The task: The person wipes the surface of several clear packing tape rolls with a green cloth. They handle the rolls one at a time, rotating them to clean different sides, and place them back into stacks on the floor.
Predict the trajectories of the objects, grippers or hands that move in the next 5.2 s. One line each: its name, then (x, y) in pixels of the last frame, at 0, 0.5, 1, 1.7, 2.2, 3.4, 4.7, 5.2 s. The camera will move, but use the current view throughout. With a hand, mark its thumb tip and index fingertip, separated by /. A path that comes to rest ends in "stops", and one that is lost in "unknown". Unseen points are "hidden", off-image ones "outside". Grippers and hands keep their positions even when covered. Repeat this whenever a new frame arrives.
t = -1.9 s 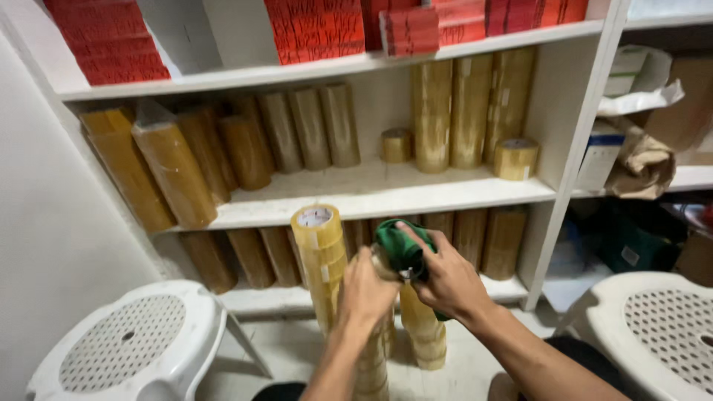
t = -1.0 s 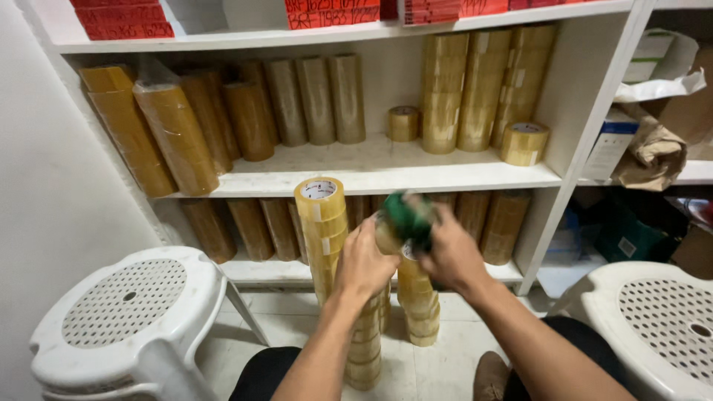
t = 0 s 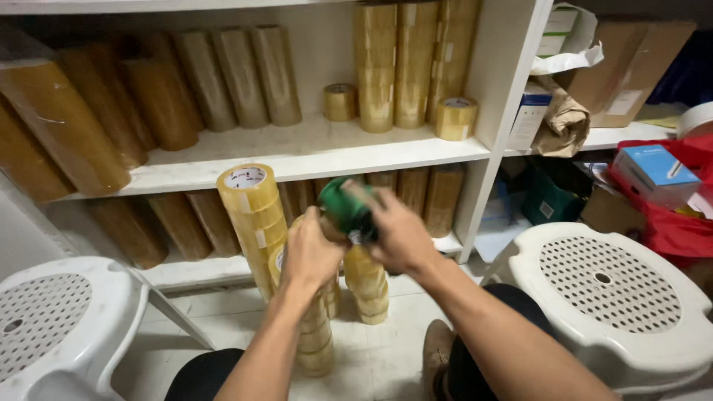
green cloth: (350, 208) (329, 225) (354, 197) (335, 223) (355, 206) (337, 231) (361, 202) (355, 209)
left hand: (347, 243)/(327, 226) (333, 242)/(317, 219) (337, 244)/(323, 223) (327, 245)/(317, 220) (340, 249)/(325, 226) (335, 257)/(322, 224) (332, 242)/(319, 223) (327, 244)/(319, 226)
right hand: (367, 240)/(353, 192) (349, 254)/(329, 205) (358, 230)/(354, 185) (350, 253)/(338, 204) (356, 234)/(360, 178) (351, 258)/(333, 203) (370, 229)/(363, 176) (364, 230)/(356, 182)

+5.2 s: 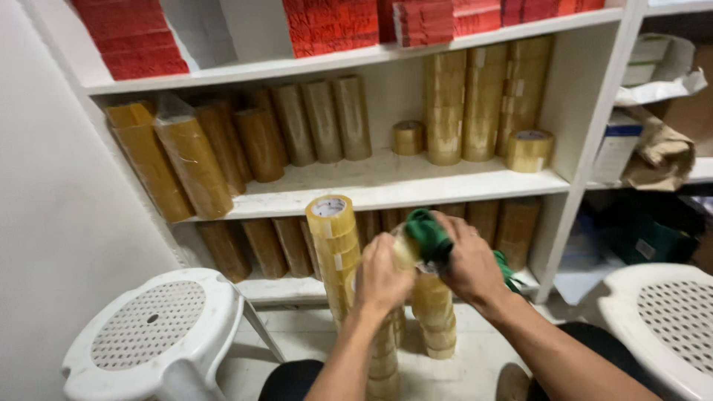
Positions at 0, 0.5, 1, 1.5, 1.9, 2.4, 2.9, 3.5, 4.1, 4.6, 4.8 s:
green cloth: (430, 237) (412, 257) (423, 243) (444, 244) (452, 288) (413, 257) (441, 234) (411, 261) (429, 243) (432, 243) (424, 252)
left hand: (404, 267)/(397, 251) (404, 271)/(396, 241) (410, 274)/(397, 254) (415, 280)/(402, 259) (421, 263)/(409, 232) (401, 276)/(392, 256) (415, 269)/(399, 252) (399, 268)/(389, 252) stops
right hand: (438, 257)/(431, 212) (419, 283)/(409, 225) (433, 259)/(422, 212) (420, 270)/(424, 238) (417, 254)/(424, 253) (424, 281)/(413, 228) (445, 264)/(443, 215) (420, 284)/(405, 233) (424, 262)/(422, 233) (427, 264)/(421, 213) (420, 268)/(407, 223)

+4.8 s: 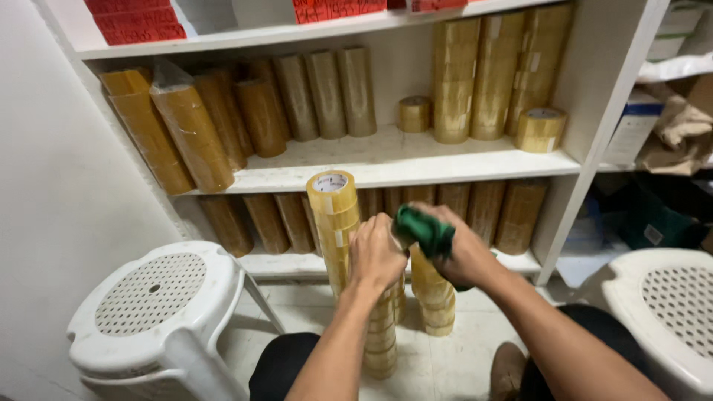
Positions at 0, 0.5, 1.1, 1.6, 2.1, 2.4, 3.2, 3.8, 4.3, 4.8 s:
clear packing tape roll: (401, 236) (407, 232) (415, 228) (405, 237) (408, 233) (403, 235) (399, 233) (396, 224) (402, 224) (409, 224)
green cloth: (424, 231) (435, 222) (462, 259) (424, 229) (426, 224) (418, 223) (416, 222) (417, 217) (417, 224) (432, 208)
left hand: (402, 250)/(393, 231) (408, 250)/(396, 232) (434, 248)/(409, 226) (404, 255)/(397, 234) (405, 253)/(398, 232) (404, 253)/(399, 229) (405, 253)/(394, 228) (391, 237)/(386, 229) (403, 247)/(395, 228) (411, 250)/(397, 228)
right hand: (419, 246)/(408, 200) (427, 244)/(425, 194) (419, 242)/(419, 244) (429, 260)/(423, 202) (433, 255)/(430, 203) (423, 253)/(426, 203) (433, 254)/(419, 218) (433, 251)/(412, 203) (435, 236)/(402, 214) (445, 239)/(422, 194)

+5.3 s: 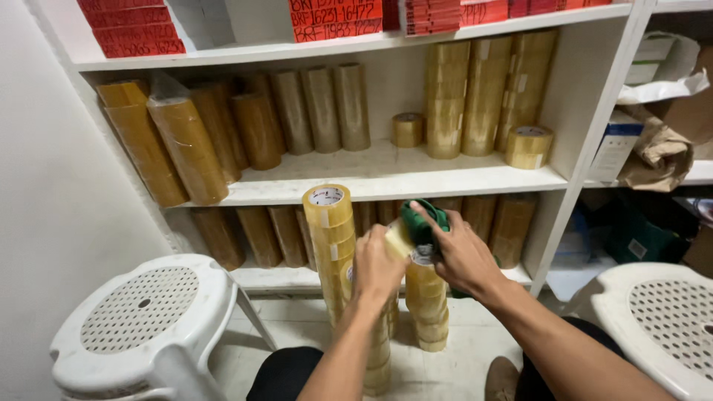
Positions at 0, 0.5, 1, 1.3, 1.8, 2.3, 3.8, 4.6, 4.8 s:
green cloth: (424, 223) (413, 232) (432, 220) (419, 223) (435, 216) (409, 234) (432, 227) (433, 225) (418, 238)
left hand: (404, 261)/(394, 241) (398, 254)/(386, 236) (406, 254)/(394, 234) (408, 258)/(389, 238) (412, 254)/(394, 235) (402, 253)/(390, 235) (422, 272)/(410, 253) (418, 265)/(399, 249) (404, 261)/(392, 243)
right hand: (437, 256)/(417, 209) (426, 257)/(404, 218) (434, 251)/(428, 217) (424, 254)/(412, 209) (435, 244)/(429, 197) (424, 254)/(400, 225) (443, 254)/(430, 227) (447, 254)/(435, 231) (430, 263)/(411, 222)

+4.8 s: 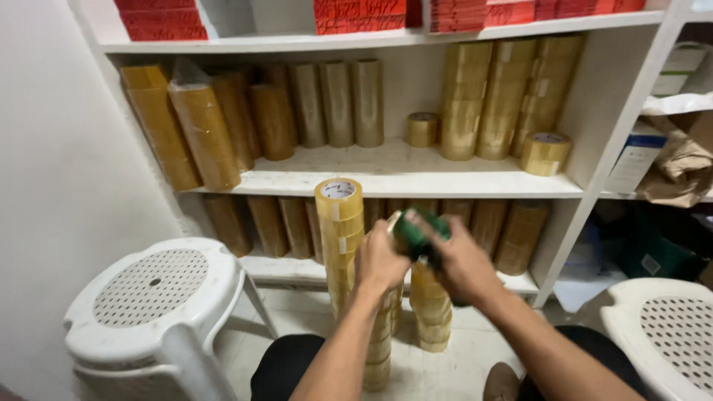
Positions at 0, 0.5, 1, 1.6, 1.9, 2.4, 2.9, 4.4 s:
clear packing tape roll: (400, 232) (423, 239) (416, 239) (428, 232) (415, 249) (403, 242) (401, 235) (425, 229)
green cloth: (421, 234) (444, 226) (440, 231) (469, 302) (433, 235) (419, 236) (421, 231) (467, 292)
left hand: (407, 257)/(396, 238) (431, 268)/(418, 243) (418, 258)/(409, 239) (435, 261)/(423, 230) (418, 273)/(408, 251) (405, 257)/(395, 238) (407, 255)/(397, 240) (431, 256)/(418, 229)
right hand: (432, 260)/(416, 218) (447, 253)/(443, 223) (435, 255)/(434, 209) (423, 262)/(426, 258) (431, 264)/(431, 217) (432, 261)/(415, 214) (430, 252)/(415, 214) (426, 257)/(424, 257)

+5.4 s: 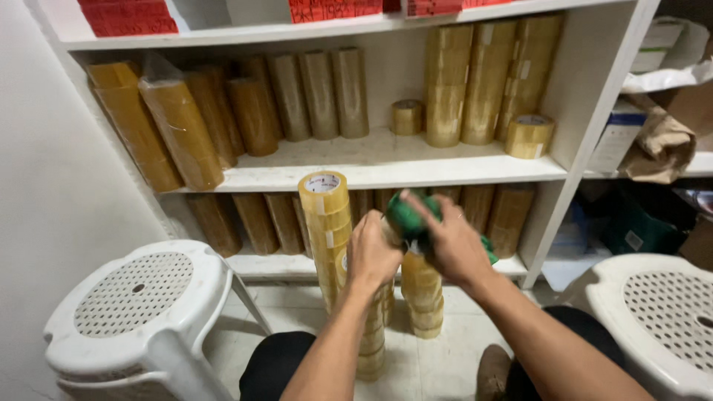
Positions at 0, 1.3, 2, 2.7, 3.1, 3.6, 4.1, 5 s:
clear packing tape roll: (396, 228) (401, 223) (403, 222) (400, 229) (404, 229) (407, 229) (417, 225) (402, 229)
green cloth: (413, 216) (427, 212) (434, 216) (423, 220) (427, 218) (435, 224) (457, 249) (429, 219)
left hand: (398, 247)/(386, 228) (400, 244)/(386, 225) (412, 245)/(391, 228) (398, 249)/(388, 229) (409, 252)/(394, 229) (408, 254)/(395, 231) (417, 254)/(399, 224) (399, 246)/(386, 231)
right hand: (425, 243)/(407, 195) (430, 244)/(429, 204) (433, 245)/(436, 215) (421, 253)/(424, 210) (423, 249)/(425, 191) (424, 248)/(429, 211) (437, 238)/(443, 214) (433, 246)/(423, 198)

